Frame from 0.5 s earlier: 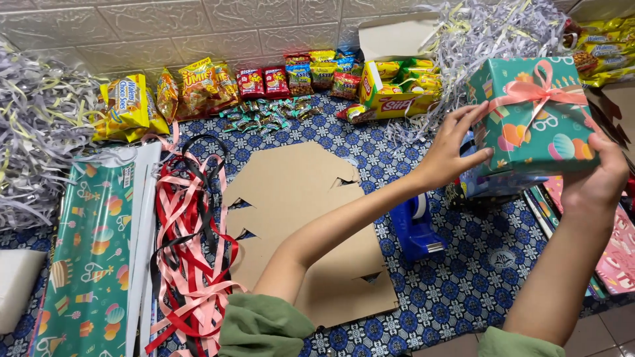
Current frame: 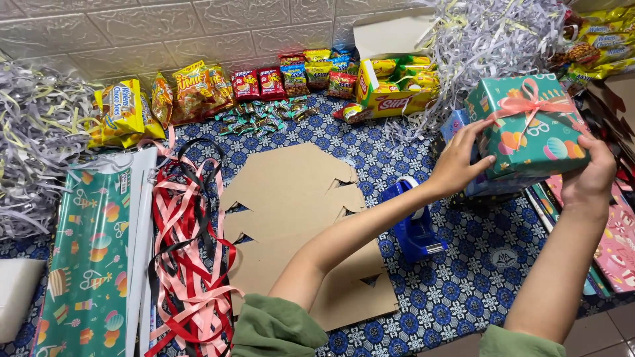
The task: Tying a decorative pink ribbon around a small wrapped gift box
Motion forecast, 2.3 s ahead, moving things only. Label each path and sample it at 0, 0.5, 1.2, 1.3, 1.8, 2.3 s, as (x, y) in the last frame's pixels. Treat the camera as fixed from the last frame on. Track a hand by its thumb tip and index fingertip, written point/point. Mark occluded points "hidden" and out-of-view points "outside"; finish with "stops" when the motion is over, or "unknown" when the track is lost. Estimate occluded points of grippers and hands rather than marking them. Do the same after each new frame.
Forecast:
left hand: (495, 157)/(491, 120) (500, 160)/(492, 125) (511, 173)/(498, 125) (512, 174)/(498, 125) (507, 171)/(495, 127) (496, 179)/(485, 136)
right hand: (583, 137)/(568, 130) (585, 136)/(570, 128) (581, 137)/(567, 132) (580, 137)/(566, 132) (584, 133)/(565, 127) (606, 140)/(571, 147)

